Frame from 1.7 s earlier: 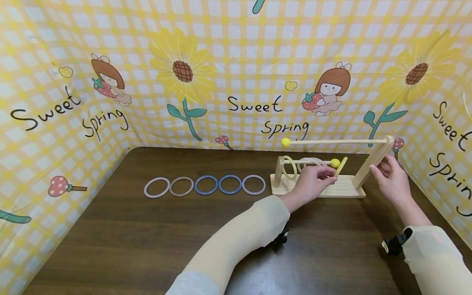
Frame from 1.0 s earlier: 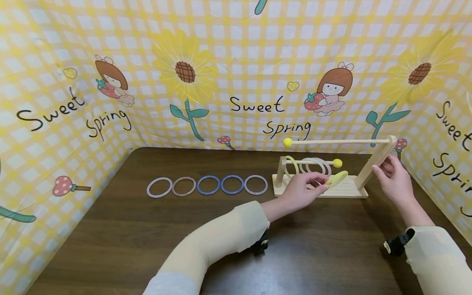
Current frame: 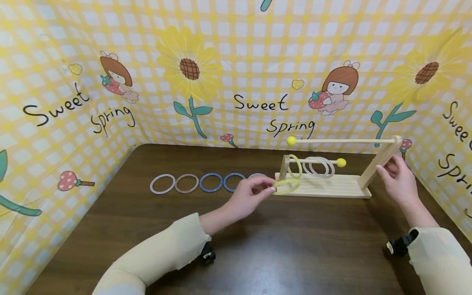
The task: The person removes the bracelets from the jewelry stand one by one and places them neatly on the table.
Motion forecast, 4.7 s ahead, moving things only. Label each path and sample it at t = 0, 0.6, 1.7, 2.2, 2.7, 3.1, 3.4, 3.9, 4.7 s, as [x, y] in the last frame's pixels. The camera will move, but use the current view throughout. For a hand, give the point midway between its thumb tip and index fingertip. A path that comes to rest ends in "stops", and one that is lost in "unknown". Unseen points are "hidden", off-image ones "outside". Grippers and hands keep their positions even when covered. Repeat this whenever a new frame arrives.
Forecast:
yellow bracelet: [286, 186] [244, 190] [172, 195] [160, 203] [156, 208] [149, 213] [148, 212] [151, 209] [152, 210]
left hand: [268, 186] [226, 186] [158, 186] [148, 192] [147, 197] [146, 201] [148, 201] [150, 198] [169, 187]

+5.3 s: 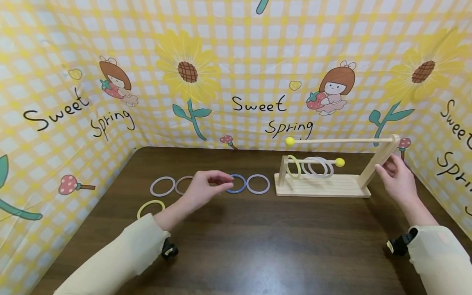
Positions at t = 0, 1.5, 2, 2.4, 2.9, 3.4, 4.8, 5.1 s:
pale pink bracelet: [322, 167] [322, 167] [322, 167] [322, 167] [324, 165] [328, 167] [348, 169] [349, 171]
left hand: [225, 182] [306, 182] [320, 177] [323, 175] [323, 174] [324, 175] [333, 174] [332, 176]

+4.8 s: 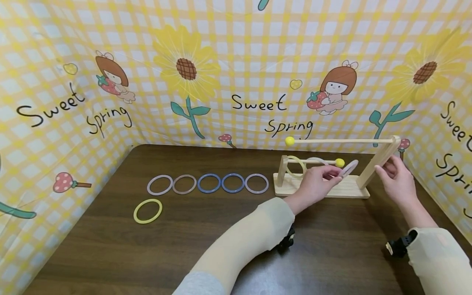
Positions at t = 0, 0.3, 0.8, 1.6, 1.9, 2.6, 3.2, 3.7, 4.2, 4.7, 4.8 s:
pale pink bracelet: [348, 170] [349, 172] [329, 175] [296, 176] [274, 172] [237, 174] [208, 176] [203, 186] [190, 197] [182, 204] [181, 205]
left hand: [333, 175] [332, 177] [311, 180] [277, 180] [256, 174] [220, 177] [190, 175] [186, 182] [176, 188] [172, 194] [171, 194]

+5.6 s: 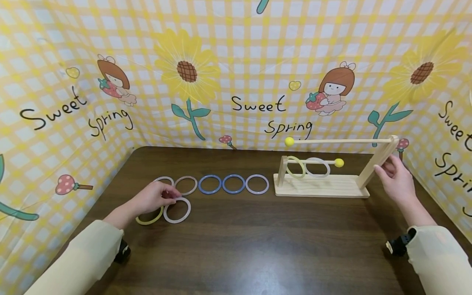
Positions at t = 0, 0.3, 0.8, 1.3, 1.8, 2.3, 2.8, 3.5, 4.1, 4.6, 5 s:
white bracelet: [317, 168] [317, 168] [317, 168] [317, 168] [317, 168] [317, 168] [317, 168] [317, 168] [318, 167] [323, 166] [334, 164]
left hand: [172, 199] [172, 199] [176, 196] [211, 193] [250, 185] [285, 179] [308, 179] [317, 176] [320, 175] [321, 175] [325, 173]

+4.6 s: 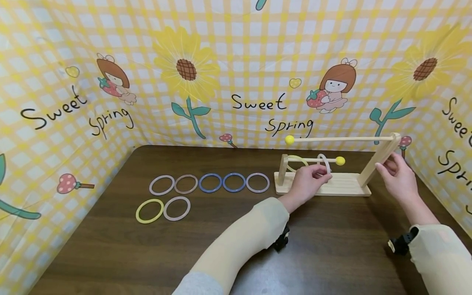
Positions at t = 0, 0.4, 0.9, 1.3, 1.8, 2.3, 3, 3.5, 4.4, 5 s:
white bracelet: [324, 165] [335, 163] [345, 164] [342, 165] [331, 171] [301, 185] [243, 194] [215, 194] [205, 204] [206, 204]
left hand: [322, 174] [326, 171] [331, 171] [328, 172] [313, 174] [284, 182] [233, 185] [205, 184] [201, 192] [203, 192]

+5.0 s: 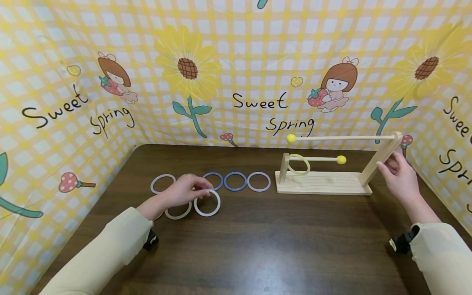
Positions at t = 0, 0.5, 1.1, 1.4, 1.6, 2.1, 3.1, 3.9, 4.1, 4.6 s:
left hand: [204, 191] [206, 194] [205, 197] [205, 196] [209, 194] [229, 188] [279, 180] [296, 174] [299, 174] [301, 172]

